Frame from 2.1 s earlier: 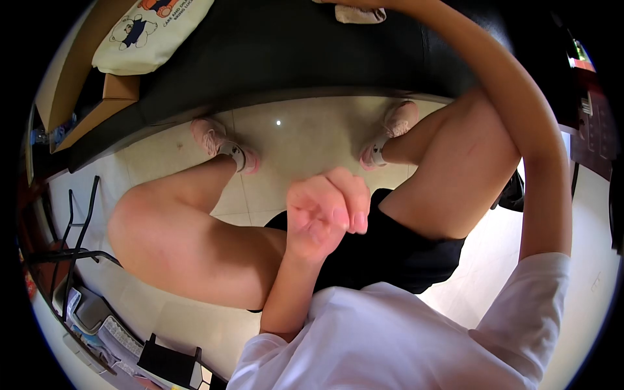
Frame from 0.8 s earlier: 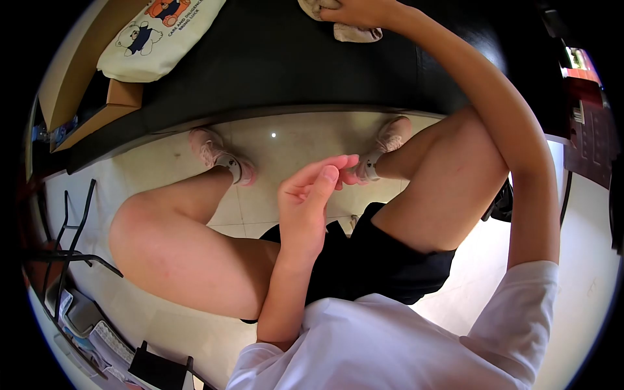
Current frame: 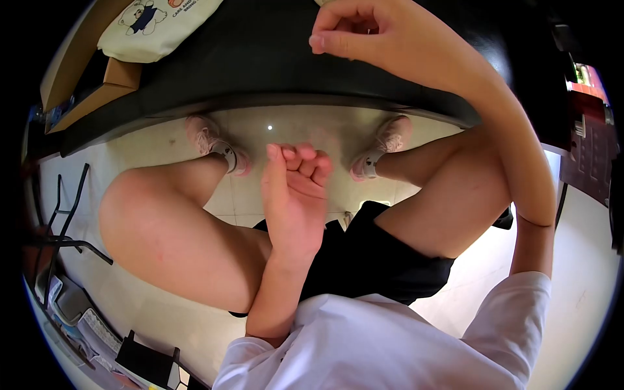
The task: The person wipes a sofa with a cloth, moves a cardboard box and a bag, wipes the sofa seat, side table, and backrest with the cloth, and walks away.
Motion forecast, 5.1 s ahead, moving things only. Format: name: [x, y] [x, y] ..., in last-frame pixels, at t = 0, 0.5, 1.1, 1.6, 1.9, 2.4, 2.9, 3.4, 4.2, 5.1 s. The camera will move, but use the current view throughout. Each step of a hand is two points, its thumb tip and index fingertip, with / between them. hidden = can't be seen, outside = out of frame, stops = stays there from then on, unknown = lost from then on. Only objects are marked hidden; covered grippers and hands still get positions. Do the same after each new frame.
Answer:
beige cloth: [365, 26] [366, 30] [366, 30] [366, 30] [366, 30] hidden hidden hidden outside outside
left hand: [265, 149]/[289, 164] [319, 146]/[323, 147] [298, 152]/[292, 127] [216, 238]/[224, 226] [239, 218]/[244, 210] [277, 206]/[275, 204] [286, 208]/[278, 209] [282, 222]/[266, 226] [44, 230]/[45, 125] unknown
right hand: [315, 38]/[330, 51] [342, 9]/[350, 14] [332, 9]/[329, 13] [340, 5]/[344, 11] [332, 25]/[344, 34] [337, 39]/[350, 44] [338, 37]/[349, 39] [336, 41]/[348, 46] outside unknown

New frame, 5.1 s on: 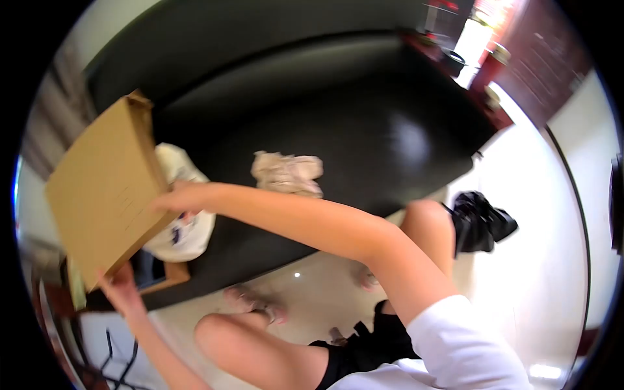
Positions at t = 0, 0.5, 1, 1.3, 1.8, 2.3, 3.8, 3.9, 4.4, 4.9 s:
closed cardboard box: [105, 190] [341, 119] [381, 189] [383, 150] [403, 146] [392, 134] [383, 110] stops
cream tote bag with bear print: [183, 210] [183, 210] [183, 210] [183, 210] [183, 210] [183, 210] [249, 166] [260, 158] [426, 89] [429, 85]
small black case: hidden hidden hidden hidden hidden hidden [152, 236] [152, 236] [204, 202] [128, 227]
left hand: [96, 268]/[103, 256] [116, 145]/[144, 136] [258, 107]/[273, 125] [292, 63]/[293, 83] [360, 226]/[354, 192] [354, 232]/[355, 205] [269, 207]/[271, 189] [285, 207]/[286, 183] [215, 215]/[201, 214] [143, 240]/[140, 248]
right hand: [151, 209]/[167, 206] [488, 122]/[422, 103] [455, 153]/[410, 148] [446, 142]/[423, 134] [448, 160]/[439, 158] [423, 145]/[413, 141] [251, 168]/[249, 166] [279, 144]/[278, 138] [441, 78]/[440, 77] [341, 97]/[322, 94]

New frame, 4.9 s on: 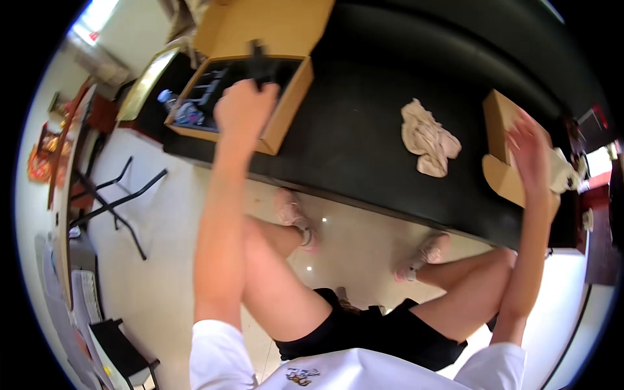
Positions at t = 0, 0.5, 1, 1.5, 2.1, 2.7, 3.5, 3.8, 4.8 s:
beige cloth: [429, 137] [424, 142] [424, 132] [408, 165] [414, 171] [415, 170] [411, 175] [401, 140] [378, 119]
open cardboard box with black foam insert: [244, 83] [242, 81] [276, 104] [293, 83] [400, 39] [542, 109] [534, 116] stops
small black case: [259, 66] [286, 106] [286, 106] [286, 106] [286, 106] hidden hidden hidden hidden
left hand: [272, 87]/[257, 93] [275, 150]/[266, 134] [302, 151]/[287, 166] [256, 156]/[269, 153] [365, 132]/[375, 126] [545, 160]/[545, 162] [516, 250]/[516, 242] [422, 267]/[432, 250] [345, 228]/[355, 206]
right hand: [529, 125]/[515, 109] [397, 128]/[411, 115] [425, 143]/[428, 121] [421, 181]/[419, 166] [430, 197]/[425, 182] [432, 205]/[428, 185] [424, 199]/[417, 173] [401, 129]/[398, 115] [347, 127]/[358, 109]

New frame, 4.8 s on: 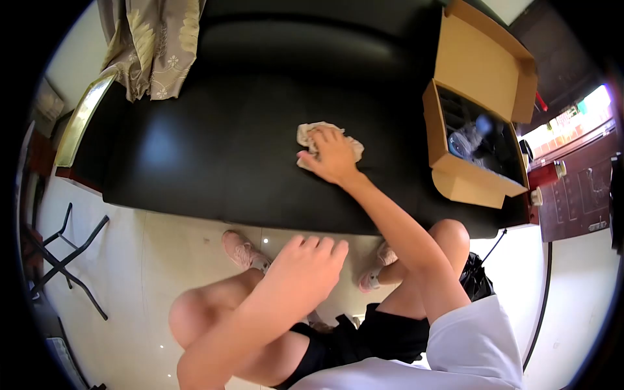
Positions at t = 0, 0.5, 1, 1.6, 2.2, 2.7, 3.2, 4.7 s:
beige cloth: [327, 144] [324, 132] [319, 84] [357, 150] [369, 116] [343, 220] [236, 174] [258, 109]
left hand: [328, 268]/[333, 246] [387, 253]/[389, 247] [380, 179]/[375, 175] [385, 180]/[387, 180] [395, 255]/[389, 253] [399, 276]/[392, 273] [400, 256]/[393, 246] [405, 216]/[402, 208]
right hand: [301, 158]/[309, 138] [303, 137]/[304, 126] [304, 80]/[307, 81] [340, 149]/[341, 153] [346, 110]/[353, 103] [328, 242]/[323, 234] [218, 195]/[217, 185] [256, 116]/[248, 106]

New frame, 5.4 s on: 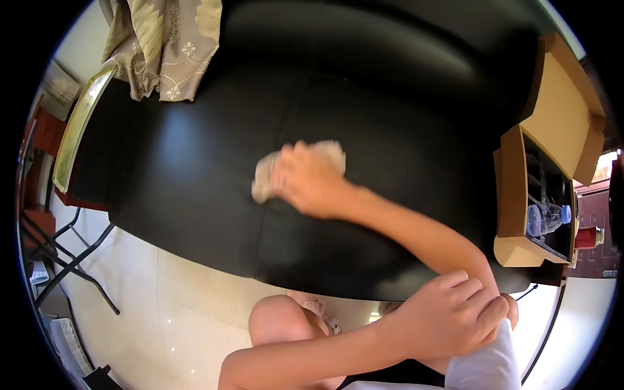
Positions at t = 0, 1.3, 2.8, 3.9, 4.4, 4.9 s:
beige cloth: [295, 168] [359, 89] [450, 235] [444, 202] [441, 202] [409, 196]
left hand: [486, 315]/[486, 306] [392, 326]/[391, 331] [305, 374]/[323, 360] [337, 347]/[341, 346] [293, 365]/[298, 365] [172, 383]/[179, 378]
right hand: [280, 184]/[281, 180] [345, 86]/[353, 80] [462, 226]/[447, 210] [446, 222]/[457, 202] [446, 224]/[455, 203] [401, 194]/[413, 180]

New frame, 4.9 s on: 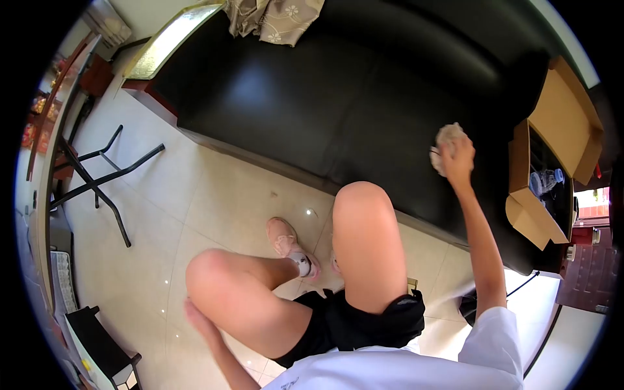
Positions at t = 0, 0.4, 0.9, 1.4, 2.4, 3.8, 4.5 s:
beige cloth: [448, 147] [373, 79] [334, 133] [352, 64] [273, 130] [214, 121] [307, 115]
left hand: [192, 298]/[201, 294] [161, 276]/[170, 275] [180, 265]/[191, 263] [207, 234]/[214, 233] [188, 281]/[196, 279] [208, 276]/[205, 262] [212, 271]/[211, 259]
right hand: [443, 144]/[452, 137] [358, 66]/[363, 61] [313, 157]/[317, 135] [334, 61]/[342, 55] [260, 159]/[254, 148] [205, 137]/[197, 124] [300, 126]/[301, 100]

